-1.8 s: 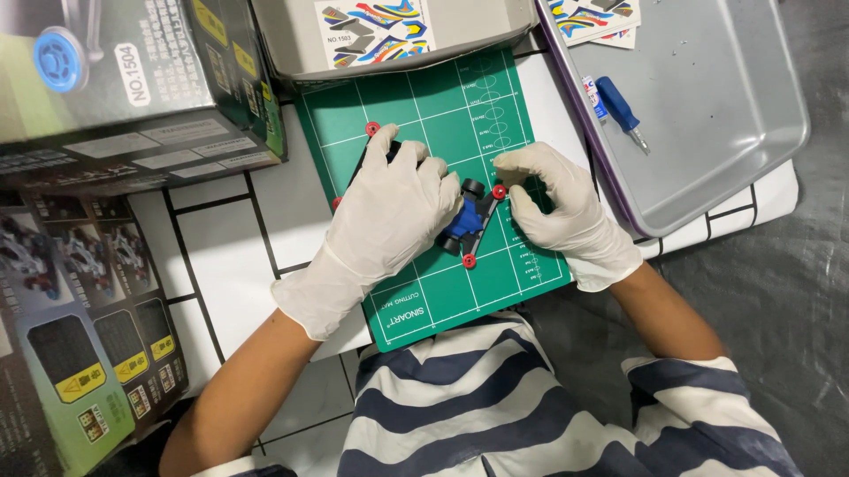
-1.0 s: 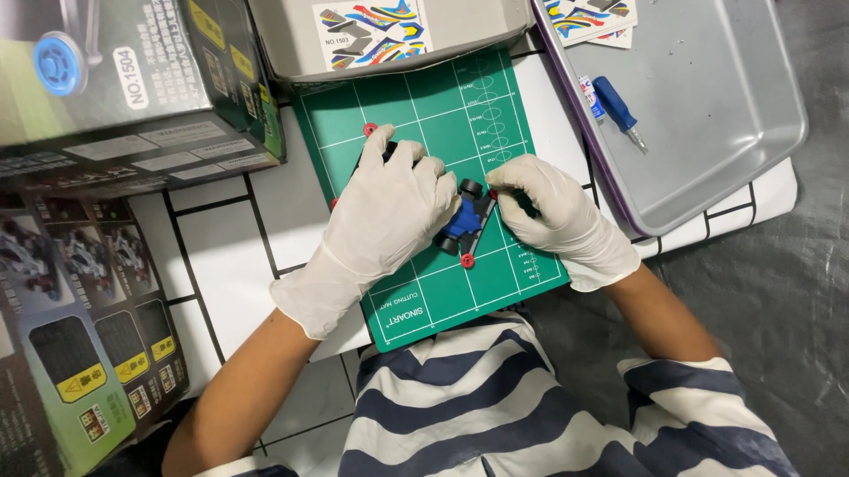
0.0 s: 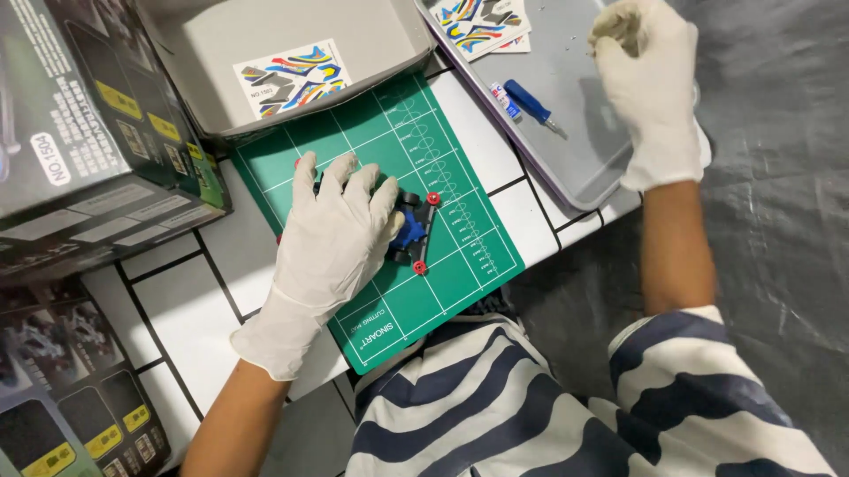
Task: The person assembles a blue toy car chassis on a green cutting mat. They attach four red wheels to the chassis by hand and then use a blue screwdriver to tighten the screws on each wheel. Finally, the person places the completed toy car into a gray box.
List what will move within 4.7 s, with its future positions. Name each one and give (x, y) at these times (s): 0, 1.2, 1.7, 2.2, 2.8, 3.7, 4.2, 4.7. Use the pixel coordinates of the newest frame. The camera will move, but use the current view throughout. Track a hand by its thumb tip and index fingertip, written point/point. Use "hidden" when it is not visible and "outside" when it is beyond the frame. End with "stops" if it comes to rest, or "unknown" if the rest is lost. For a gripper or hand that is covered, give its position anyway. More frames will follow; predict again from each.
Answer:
left hand: (395, 212)/(381, 193) (417, 231)/(380, 202) stops
right hand: (615, 43)/(595, 36) (457, 223)/(465, 219) (427, 260)/(441, 255) (424, 262)/(435, 260) (429, 262)/(426, 267) (421, 269)/(424, 268) (433, 263)/(424, 266) (430, 264)/(422, 267)

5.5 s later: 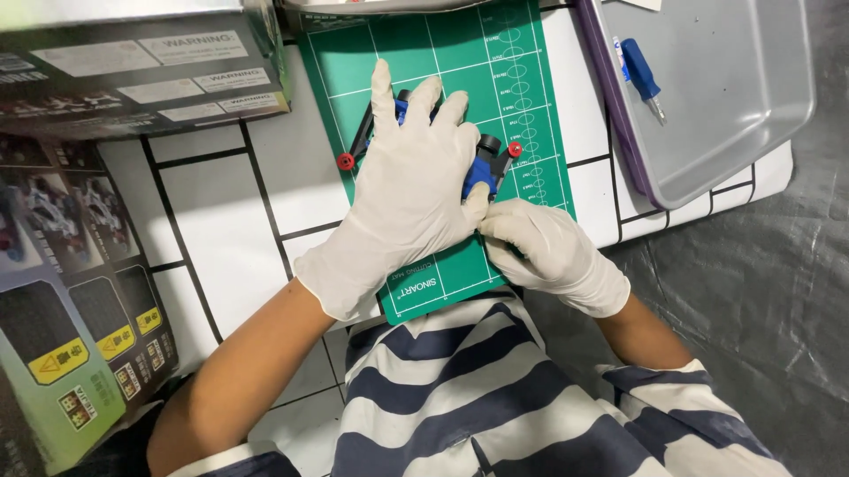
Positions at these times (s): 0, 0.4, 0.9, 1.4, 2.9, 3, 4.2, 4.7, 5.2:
blue toy car with red rollers: (476, 174) (477, 172) (486, 176) (460, 158) (455, 97) (457, 101) (462, 182) stops
left hand: (485, 188)/(452, 147) (483, 183)/(451, 152) (508, 197)/(484, 131) (502, 170)/(446, 99) (488, 124)/(390, 65) (495, 124)/(393, 76) (463, 220)/(434, 168) (461, 212)/(436, 155) (460, 212)/(434, 165)
right hand: (492, 228)/(485, 227) (494, 219)/(494, 226) (577, 211)/(577, 186) (696, 18)/(698, 13) (551, 118)/(566, 65) (551, 116)/(563, 69) (525, 171)/(538, 148) (522, 173)/(537, 150) (524, 176)/(530, 156)

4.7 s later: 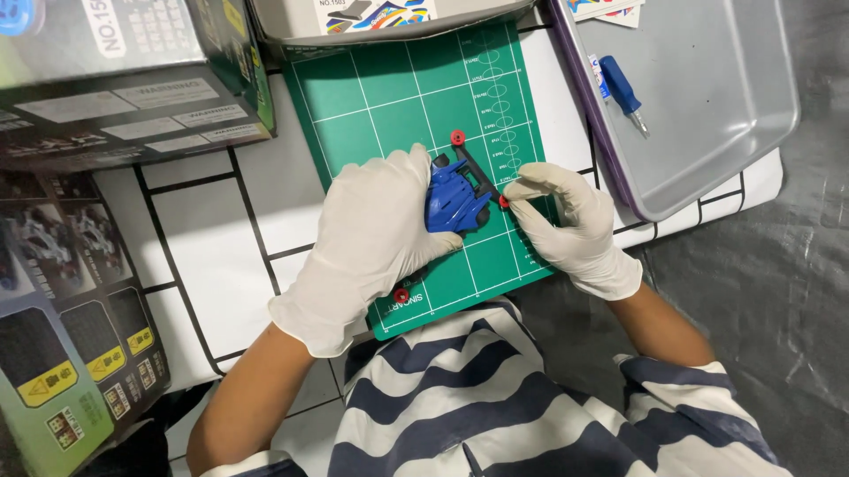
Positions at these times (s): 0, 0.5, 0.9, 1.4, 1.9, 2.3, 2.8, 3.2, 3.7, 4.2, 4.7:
left hand: (446, 231)/(420, 176) (445, 231)/(419, 186) (443, 228)/(419, 186) (442, 232)/(419, 187) (446, 232)/(419, 179) (460, 246)/(411, 191) (460, 247)/(412, 186) (457, 247)/(407, 181) (458, 248)/(410, 179) (463, 249)/(411, 183) (466, 245)/(411, 186)
right hand: (505, 191)/(519, 169) (508, 194)/(512, 175) (508, 193)/(517, 174) (504, 194)/(512, 174) (505, 195)/(514, 169) (518, 198)/(521, 174) (512, 197)/(503, 190) (520, 203)/(510, 209) (520, 199)/(515, 205) (516, 199)/(513, 200) (537, 196)/(539, 195)

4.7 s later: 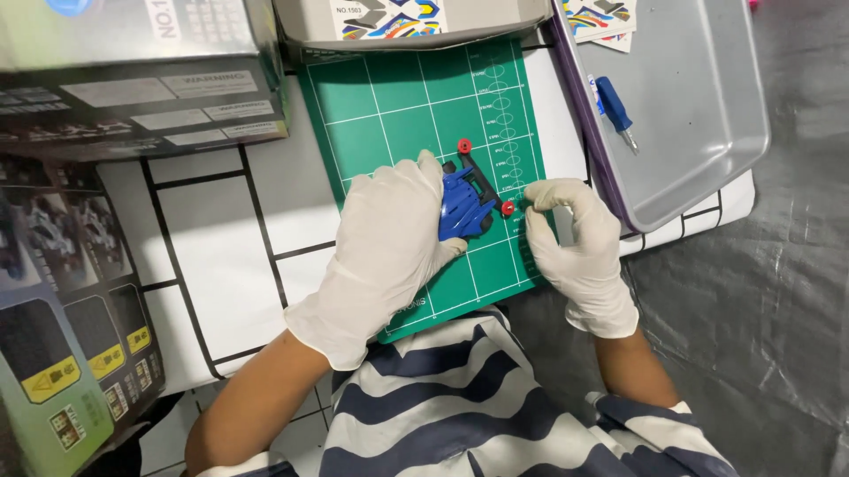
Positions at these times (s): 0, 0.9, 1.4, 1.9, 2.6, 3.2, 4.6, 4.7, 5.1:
blue toy car with red rollers: (458, 207) (460, 202) (470, 198) (451, 188) (459, 200) (465, 195) stops
left hand: (465, 253)/(415, 194) (488, 252)/(414, 148) (488, 237)/(441, 148) (431, 231)/(442, 145) (415, 211)/(438, 161) (428, 178)/(436, 163) stops
right hand: (537, 208)/(539, 207) (695, 73)/(689, 58) (658, 11)/(649, 8) (711, 3)/outside (507, 164)/(531, 171) (500, 166)/(525, 171) (502, 159)/(520, 186) stops

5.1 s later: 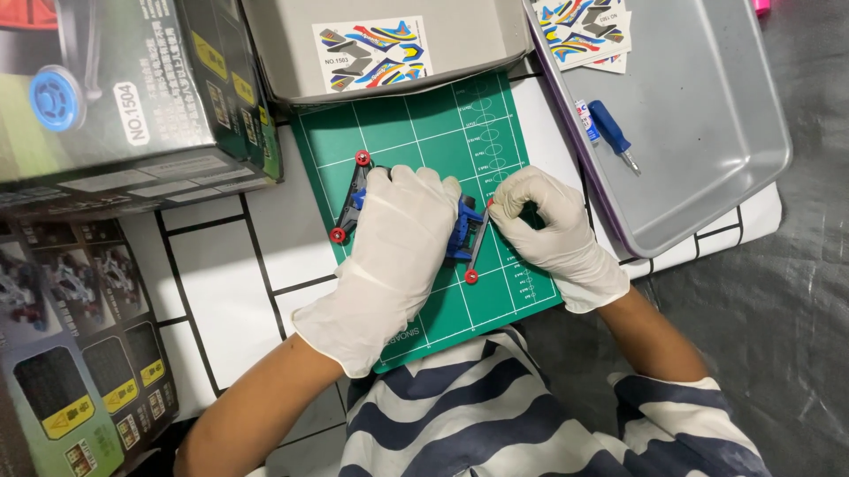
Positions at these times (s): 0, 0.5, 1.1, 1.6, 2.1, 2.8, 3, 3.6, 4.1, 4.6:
blue screwdriver: (612, 133) (612, 133) (612, 133) (612, 133) (612, 133) (612, 133) (612, 133) (611, 128) (713, 101) (531, 162)
left hand: (424, 215)/(431, 200) (423, 218)/(431, 198) (424, 211)/(433, 194) (425, 209)/(433, 197) (424, 208)/(434, 196) (423, 202)/(432, 199) (416, 232)/(434, 190) (432, 277)/(449, 175) (435, 273)/(454, 191) (442, 274)/(455, 188)
right hand: (487, 199)/(510, 218) (496, 204)/(517, 218) (490, 195)/(502, 214) (498, 191)/(507, 211) (496, 196)/(501, 212) (500, 199)/(494, 211) (503, 203)/(496, 206) (629, 144)/(611, 139) (710, 129)/(774, 72) (524, 183)/(569, 121)

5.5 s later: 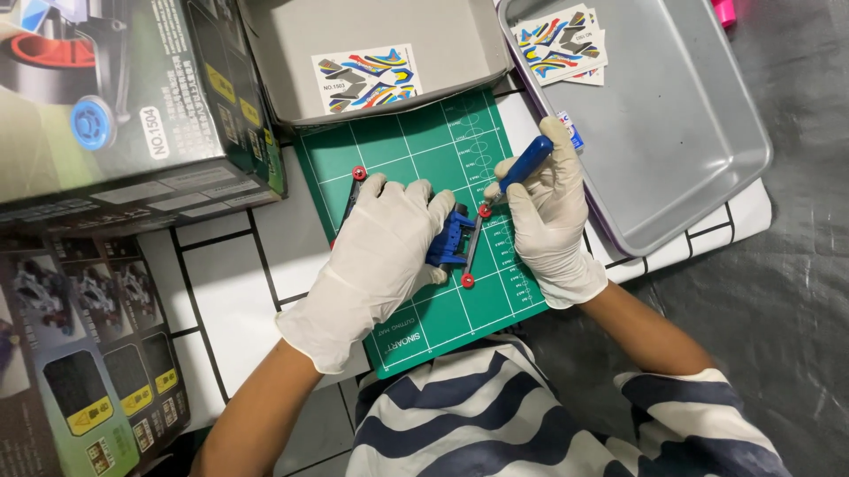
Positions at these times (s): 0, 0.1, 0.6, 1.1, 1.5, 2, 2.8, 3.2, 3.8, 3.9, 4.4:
blue toy car with red rollers: (444, 238) (445, 239) (439, 236) (436, 233) (433, 236) (436, 236) (431, 206) stops
blue screwdriver: (521, 168) (521, 170) (510, 170) (512, 169) (511, 172) (522, 169) (504, 190) (508, 189) (504, 191) (505, 190) (505, 202)
left hand: (441, 283)/(436, 207) (439, 286)/(437, 205) (436, 282)/(449, 200) (436, 279)/(449, 197) (434, 284)/(447, 199) (436, 284)/(445, 202) (448, 246)/(411, 176) (443, 245)/(406, 190) stops
right hand: (508, 184)/(546, 127) (508, 187)/(546, 128) (509, 186)/(533, 129) (512, 189)/(534, 127) (506, 190)/(529, 131) (500, 184)/(542, 129) (492, 209)/(534, 152) (496, 208)/(542, 151) (494, 210)/(537, 155) (495, 207)/(535, 153) (486, 217)/(527, 176)

